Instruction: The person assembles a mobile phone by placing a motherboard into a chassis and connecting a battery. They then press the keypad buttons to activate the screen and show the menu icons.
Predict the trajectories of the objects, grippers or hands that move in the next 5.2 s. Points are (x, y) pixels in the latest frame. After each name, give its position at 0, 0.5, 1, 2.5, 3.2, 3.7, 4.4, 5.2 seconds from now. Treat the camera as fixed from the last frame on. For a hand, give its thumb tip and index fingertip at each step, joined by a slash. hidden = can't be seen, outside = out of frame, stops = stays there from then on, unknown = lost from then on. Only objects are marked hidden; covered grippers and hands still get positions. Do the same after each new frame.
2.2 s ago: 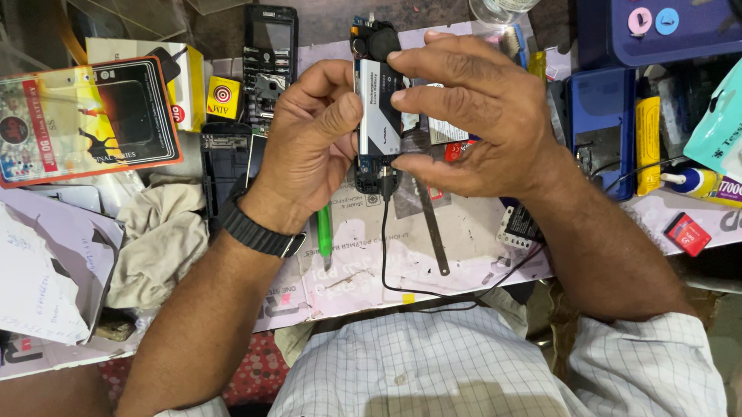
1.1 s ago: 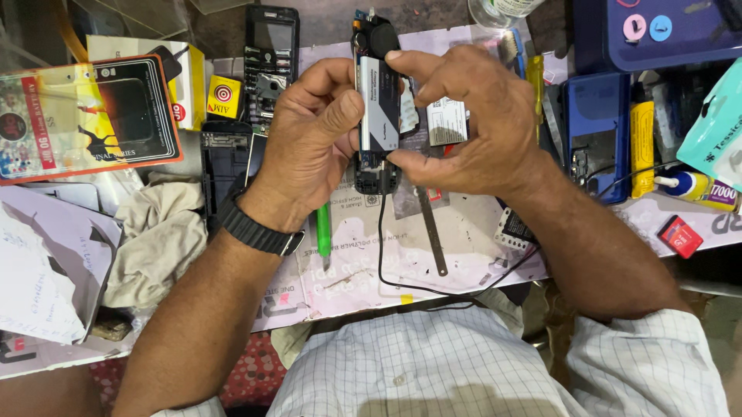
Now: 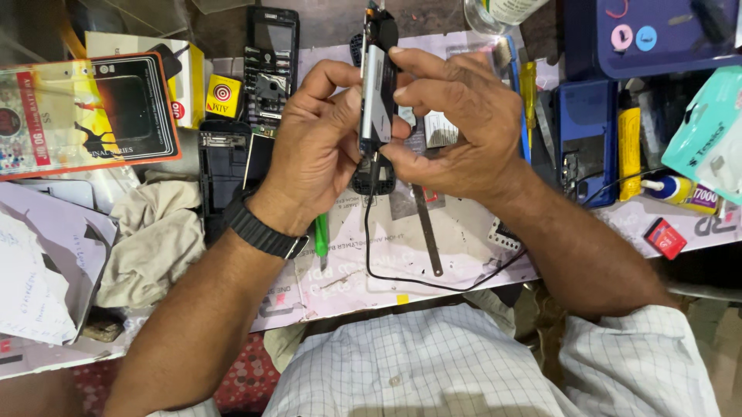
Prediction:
left hand: (355, 89)/(366, 83) (364, 99)/(349, 92) (376, 95)/(342, 106) (386, 99)/(353, 113) (386, 98)/(347, 112) (385, 102)/(346, 114) (388, 102)/(344, 114) (378, 95)/(328, 101)
right hand: (389, 141)/(408, 92) (390, 153)/(399, 91) (422, 115)/(401, 82) (410, 112)/(395, 111) (400, 114)/(393, 109) (399, 117)/(393, 111) (404, 114)/(396, 114) (429, 112)/(438, 120)

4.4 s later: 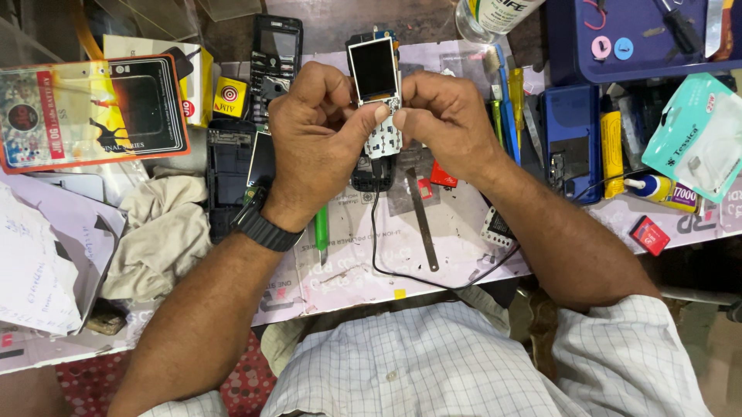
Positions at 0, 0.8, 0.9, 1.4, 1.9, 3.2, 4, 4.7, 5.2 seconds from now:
phone motherboard with screen and battery: (377, 95) (372, 93) (367, 92) (345, 84) (332, 73) (328, 67) (332, 73) (332, 71) (339, 73)
black charging cable: (435, 284) (435, 284) (435, 284) (435, 284) (424, 271) (423, 258) stops
left hand: (384, 103)/(344, 113) (376, 98)/(329, 103) (372, 97)/(327, 103) (347, 80)/(301, 81) (341, 73)/(278, 51) (325, 67)/(287, 36) (336, 73)/(284, 29) (338, 72)/(272, 24) (342, 76)/(280, 25)
right hand: (399, 116)/(391, 116) (422, 115)/(430, 122) (416, 123)/(426, 128) (398, 133)/(416, 118) (362, 144)/(369, 137) (371, 146)/(379, 131) stops

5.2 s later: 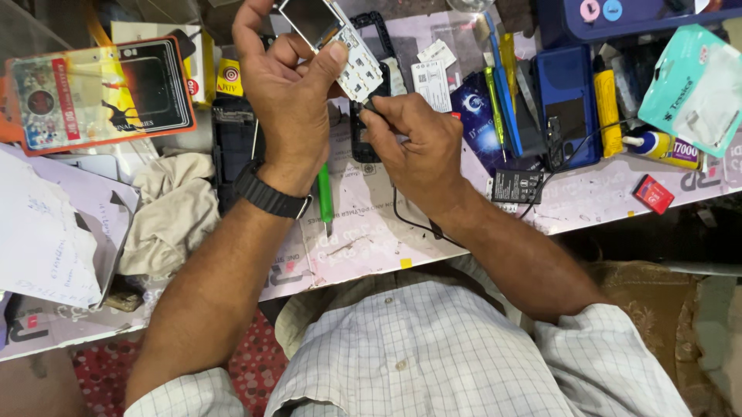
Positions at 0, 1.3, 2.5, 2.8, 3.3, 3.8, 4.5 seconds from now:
phone motherboard with screen and battery: (335, 44) (352, 50) (365, 60) stops
black charging cable: (424, 228) (437, 244) stops
left hand: (338, 45)/outside (363, 60)/outside (374, 66)/outside (362, 60)/outside (340, 47)/(341, 20) (358, 80)/(342, 14) (362, 81)/(337, 6)
right hand: (367, 113)/(377, 106) (388, 71)/(370, 55) (391, 71)/(389, 72) stops

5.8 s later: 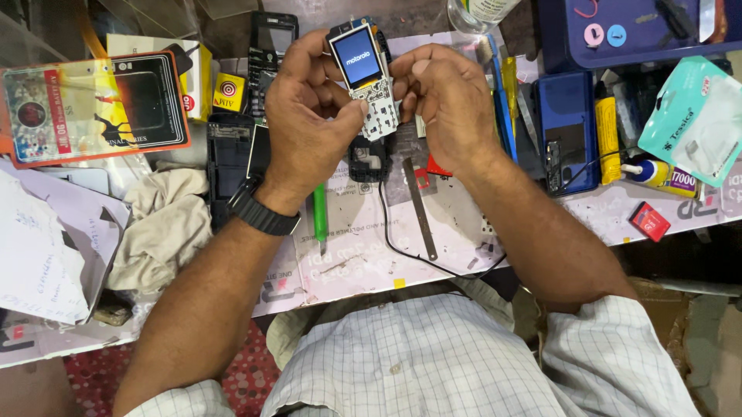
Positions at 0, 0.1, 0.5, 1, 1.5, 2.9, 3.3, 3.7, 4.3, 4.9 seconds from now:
phone motherboard with screen and battery: (366, 81) (366, 82) (372, 90) (378, 97) (379, 97) (372, 92) (375, 96) (375, 96) (372, 88) (369, 85)
left hand: (362, 100)/(341, 36) (360, 98)/(342, 35) (368, 112)/(355, 42) (371, 116)/(361, 39) (372, 116)/(362, 38) (365, 112)/(344, 27) (365, 116)/(348, 26) (364, 116)/(347, 26) (366, 109)/(337, 26) (367, 106)/(332, 23)
right hand: (424, 68)/(399, 71) (423, 68)/(398, 71) (413, 79)/(397, 30) (417, 82)/(392, 41) (420, 77)/(398, 46) (419, 77)/(394, 43) (416, 79)/(389, 41) (414, 78)/(395, 41) (417, 83)/(397, 52) (389, 111)/(381, 99)

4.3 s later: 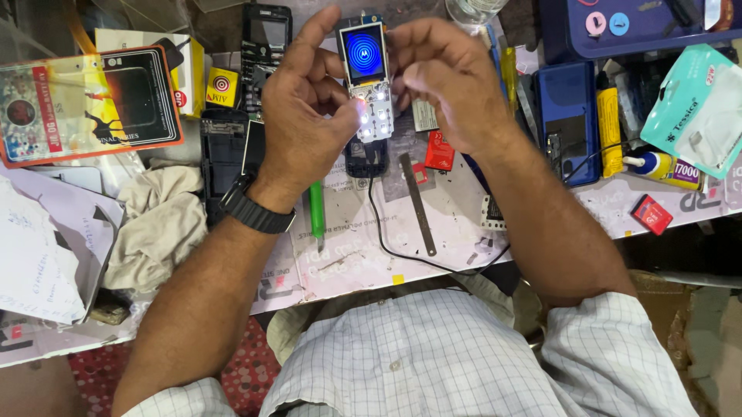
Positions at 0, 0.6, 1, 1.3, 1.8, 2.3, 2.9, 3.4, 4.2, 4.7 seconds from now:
left hand: (361, 101)/(329, 16) (362, 98)/(324, 13) (364, 96)/(319, 9) (366, 97)/(321, 10) (362, 100)/(333, 13) (361, 101)/(337, 16) (360, 103)/(341, 23) (362, 105)/(342, 29) stops
right hand: (413, 74)/(392, 42) (386, 103)/(377, 91) (386, 102)/(379, 90) (384, 102)/(383, 94) (386, 101)/(385, 99) (385, 102)/(385, 98) (382, 105)/(382, 98) (383, 106)/(381, 99) (386, 106)/(387, 105) (386, 106)/(384, 104)

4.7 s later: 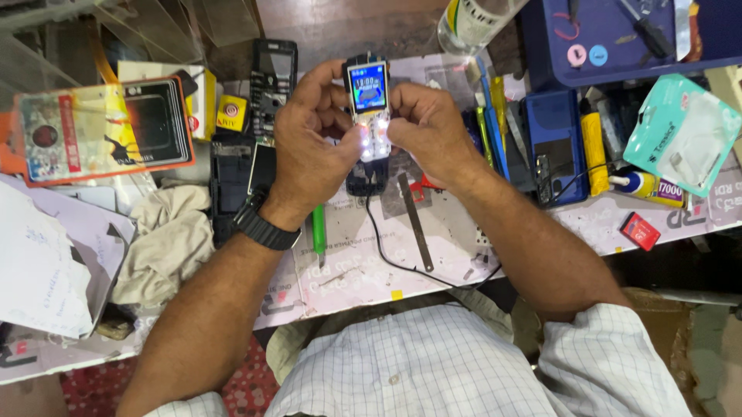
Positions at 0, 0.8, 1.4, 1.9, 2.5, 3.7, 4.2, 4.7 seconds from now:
phone motherboard with screen and battery: (371, 109) (340, 88) (335, 80) (344, 88) (341, 86) (337, 84) (341, 83) (348, 89)
black charging cable: (434, 278) (434, 278) (421, 262) (418, 264) (421, 261) (425, 256) (427, 257) (421, 264)
left hand: (365, 126)/(349, 62) (340, 102)/(308, 59) (336, 101)/(297, 56) (344, 109)/(306, 60) (343, 107)/(303, 62) (340, 103)/(300, 62) (344, 103)/(304, 60) (347, 108)/(309, 56)
right hand: (386, 128)/(385, 126) (377, 158)/(395, 134) (362, 147)/(376, 138) (371, 149)/(381, 145) (371, 147)/(383, 143) (369, 144)/(384, 139) (368, 146)/(385, 143) (364, 151)/(392, 139)

